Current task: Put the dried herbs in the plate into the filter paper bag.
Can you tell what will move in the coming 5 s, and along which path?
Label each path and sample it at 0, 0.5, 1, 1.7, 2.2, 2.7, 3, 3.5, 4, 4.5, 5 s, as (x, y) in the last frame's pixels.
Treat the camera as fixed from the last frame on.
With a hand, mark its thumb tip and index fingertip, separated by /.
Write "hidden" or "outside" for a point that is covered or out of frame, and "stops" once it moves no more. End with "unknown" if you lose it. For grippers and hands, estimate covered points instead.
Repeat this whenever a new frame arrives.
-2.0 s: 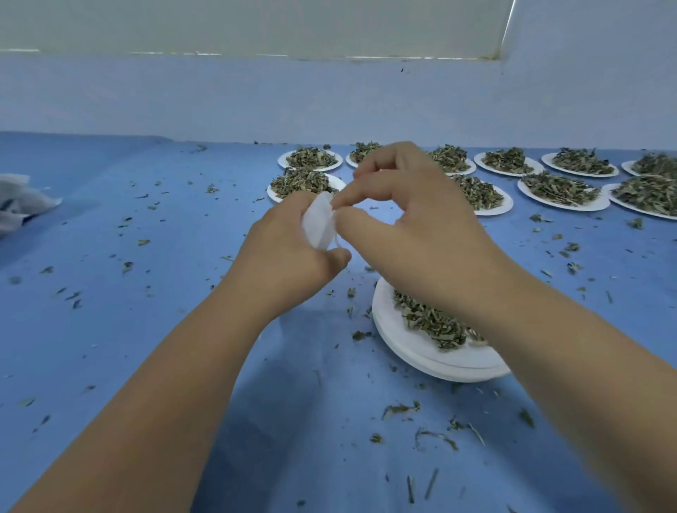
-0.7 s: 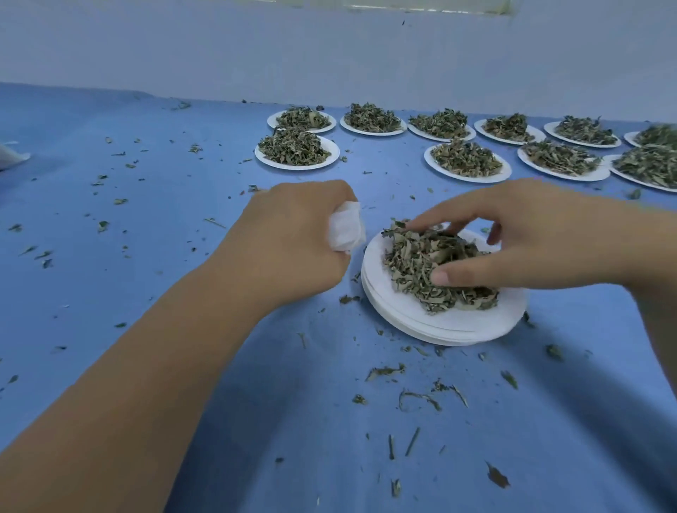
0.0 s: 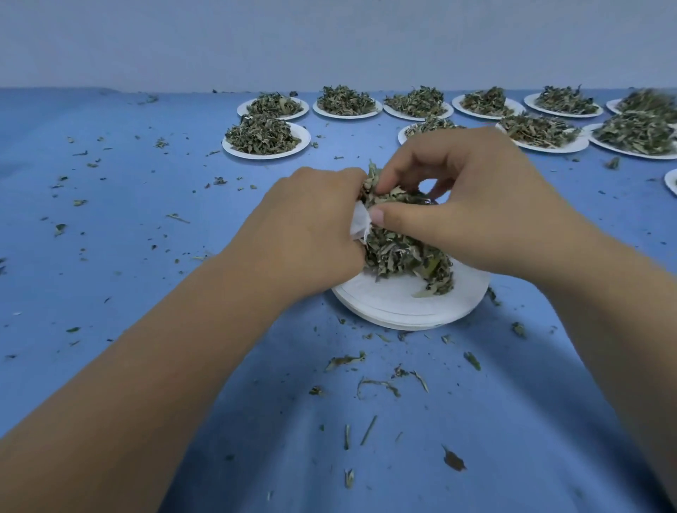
white drawstring filter paper bag: (360, 221) (362, 223) (370, 232) (368, 176) (364, 196) (367, 192) (375, 198) (356, 184) (345, 197) (339, 206) (324, 197)
portion of dried herbs: (404, 241) (404, 243) (412, 252) (402, 254) (401, 258) stops
left hand: (346, 235)/(345, 213) (348, 239)/(363, 198) (358, 243)/(428, 123) (374, 221)/(370, 202) (354, 215)/(357, 213) (361, 209)/(360, 206) (363, 224)/(359, 217) (344, 201)/(341, 198) (336, 210)/(343, 184) (331, 231)/(365, 135) (332, 221)/(334, 184)
right hand: (374, 213)/(378, 197) (383, 230)/(371, 215) (373, 225)/(380, 174) (368, 218)/(378, 197) (370, 204)/(385, 177) (379, 218)/(380, 206) (377, 217)/(384, 177) (360, 192)/(369, 177) (356, 201)/(353, 196) (364, 189)/(366, 187) (385, 185)/(380, 166)

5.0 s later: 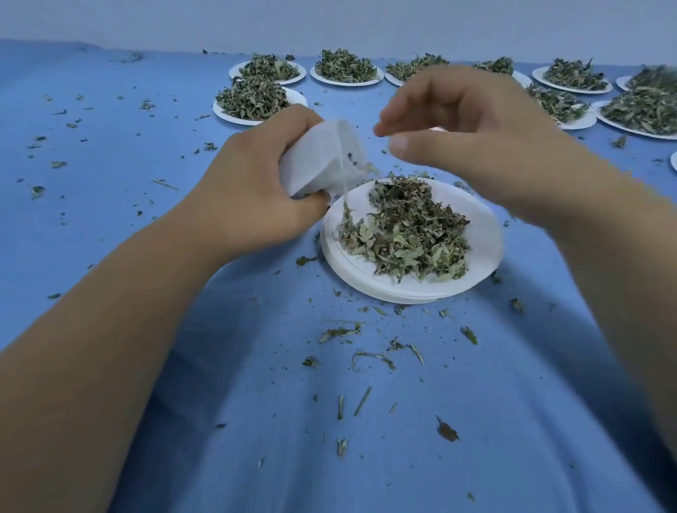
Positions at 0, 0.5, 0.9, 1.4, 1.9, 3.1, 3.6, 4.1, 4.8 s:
white drawstring filter paper bag: (320, 161) (340, 181) (370, 184) (376, 184) (389, 177) (387, 169) (366, 158) (373, 156) (365, 155)
portion of dried herbs: (406, 231) (412, 212) (416, 212) (416, 221) (414, 211) (404, 216) (398, 208) (397, 223) (398, 233)
left hand: (329, 188)/(332, 147) (340, 204)/(356, 153) (352, 199)/(364, 157) (375, 198)/(386, 145) (382, 185)/(431, 105) (383, 155)/(377, 151) (350, 146)/(349, 142) (356, 153)/(369, 146) (349, 153)/(360, 137)
right hand: (387, 148)/(382, 128) (414, 204)/(401, 185) (385, 188)/(390, 160) (403, 199)/(374, 176) (395, 191)/(402, 145) (408, 162)/(403, 139) (380, 173)/(383, 121) (387, 161)/(381, 143) (381, 159)/(374, 130)

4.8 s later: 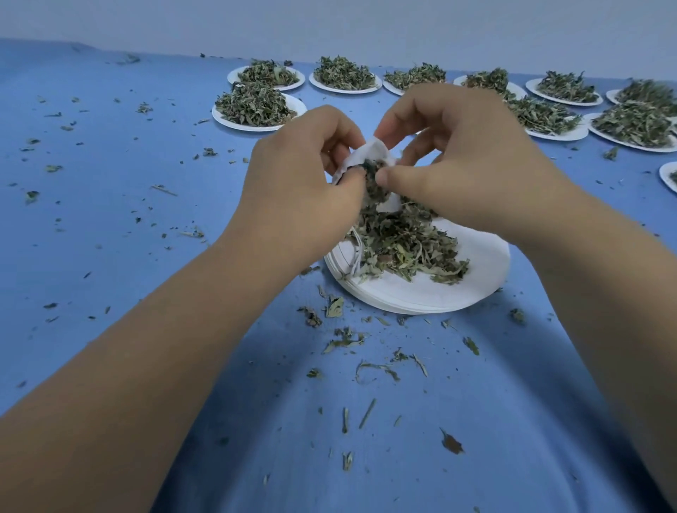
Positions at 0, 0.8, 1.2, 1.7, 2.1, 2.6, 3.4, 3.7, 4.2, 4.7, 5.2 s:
white drawstring filter paper bag: (369, 166) (371, 167) (361, 172) (351, 159) (373, 172) (374, 169) (359, 154) (348, 182) (329, 193) (319, 206) (323, 179)
portion of dried herbs: (404, 243) (404, 243) (404, 243) (404, 243) (404, 243) (404, 243) (404, 243) (387, 238) (394, 231) (402, 232) (454, 167)
left hand: (354, 164)/(365, 149) (337, 169)/(353, 158) (349, 152)/(331, 157) (335, 144)/(322, 151) (346, 159)/(341, 141) (350, 149)/(361, 119) (321, 124)/(327, 99) (318, 159)/(313, 133) (323, 159)/(318, 183) (297, 258)/(352, 172) (307, 205)/(311, 170)
right hand: (385, 171)/(379, 142) (378, 143)/(383, 154) (370, 155)/(362, 149) (367, 161)/(380, 152) (405, 153)/(398, 137) (419, 180)/(369, 160) (418, 200)/(413, 160) (366, 259)/(358, 206) (368, 243)/(361, 222) (374, 258)/(362, 204) (411, 173)/(415, 180)

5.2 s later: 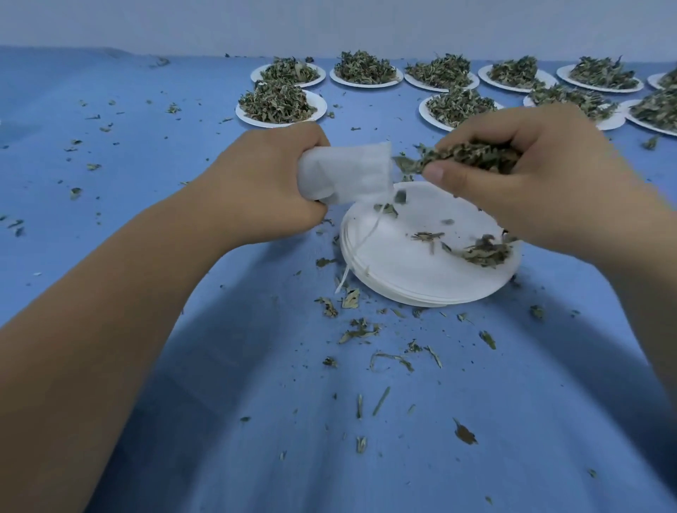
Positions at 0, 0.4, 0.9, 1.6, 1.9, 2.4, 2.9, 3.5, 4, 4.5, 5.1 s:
white drawstring filter paper bag: (341, 173) (353, 177) (382, 181) (394, 185) (398, 186) (387, 176) (380, 170) (367, 172) (375, 188) (389, 189) (392, 195)
portion of dried herbs: (471, 159) (461, 169) (454, 171) (463, 223) (457, 229) (457, 238) (451, 243) (451, 243) (439, 243) (441, 199) (434, 215)
left hand: (325, 199)/(329, 164) (338, 201)/(341, 170) (354, 203)/(366, 172) (379, 205)/(379, 177) (403, 203)/(377, 192) (403, 191)/(379, 183) (392, 193)/(377, 184) (377, 185)/(369, 178) (378, 198)/(362, 197) (386, 203)/(369, 195) (391, 194)/(363, 201)
right hand: (427, 166)/(431, 173) (418, 181)/(415, 177) (410, 189)/(438, 162) (438, 175)/(450, 155) (425, 178)/(429, 189) (419, 151)/(409, 173) (405, 172)/(392, 172) unknown

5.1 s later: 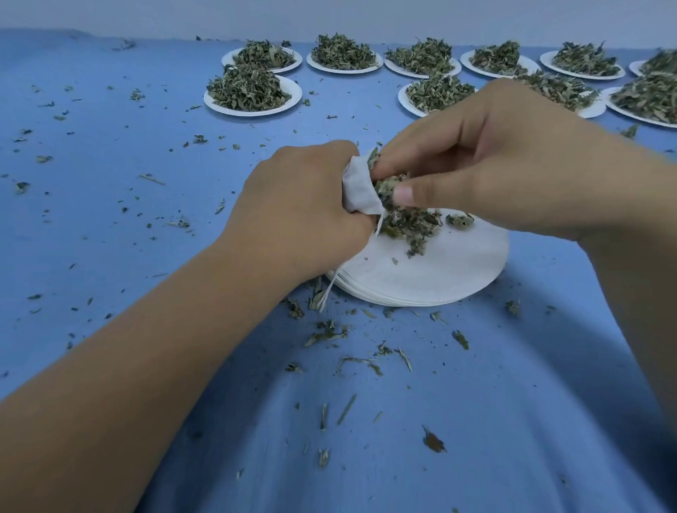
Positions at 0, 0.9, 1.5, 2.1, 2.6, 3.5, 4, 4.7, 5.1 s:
white drawstring filter paper bag: (360, 187) (341, 172) (336, 185) (339, 184) (337, 164) (306, 144) (323, 155) (329, 165) (326, 171)
portion of dried herbs: (402, 209) (405, 229) (406, 262) (461, 268) (420, 131) (335, 124) (332, 130) (343, 149) (338, 159)
left hand: (359, 187)/(329, 194) (361, 195)/(356, 129) (344, 201)/(334, 188) (344, 197)/(330, 193) (343, 182)/(310, 182) (323, 162)/(292, 167) (336, 165)/(326, 156) (335, 172)/(350, 136) (342, 179)/(344, 115)
right hand: (387, 197)/(371, 179) (383, 194)/(379, 171) (379, 279)/(368, 244) (402, 229)/(458, 276) (429, 18)/(449, 64) (348, 111)/(323, 62) (346, 140)/(342, 134) (357, 140)/(351, 123) (358, 165)/(342, 166)

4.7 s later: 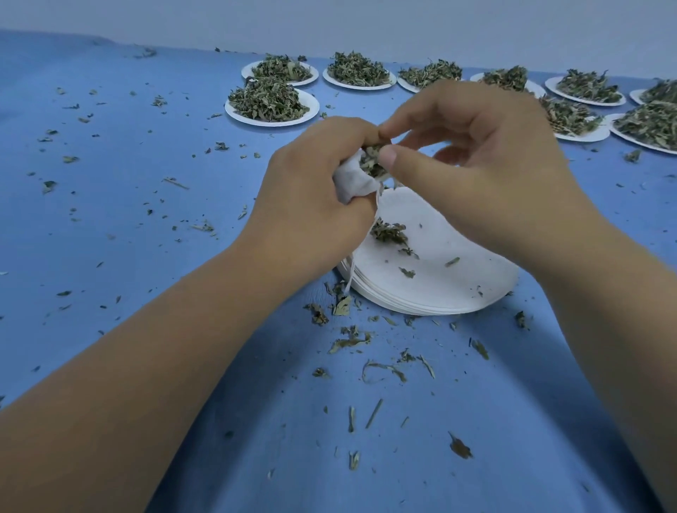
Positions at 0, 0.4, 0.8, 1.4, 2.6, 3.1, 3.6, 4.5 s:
white drawstring filter paper bag: (357, 177) (354, 182) (347, 182) (333, 160) (326, 183) (328, 168) (117, 88) outside
portion of dried herbs: (372, 162) (368, 171) (361, 181) (341, 159) (324, 172) (329, 163) hidden hidden
left hand: (363, 183)/(379, 150) (370, 190)/(375, 131) (372, 200)/(365, 179) (351, 170)/(323, 166) (338, 198)/(334, 195) (344, 173)/(324, 181) outside outside
right hand: (390, 154)/(384, 139) (388, 178)/(373, 178) (386, 199)/(363, 188) (395, 214)/(375, 198) (343, 200)/(349, 240) (383, 142)/(338, 142) (79, 124)/(110, 54) outside

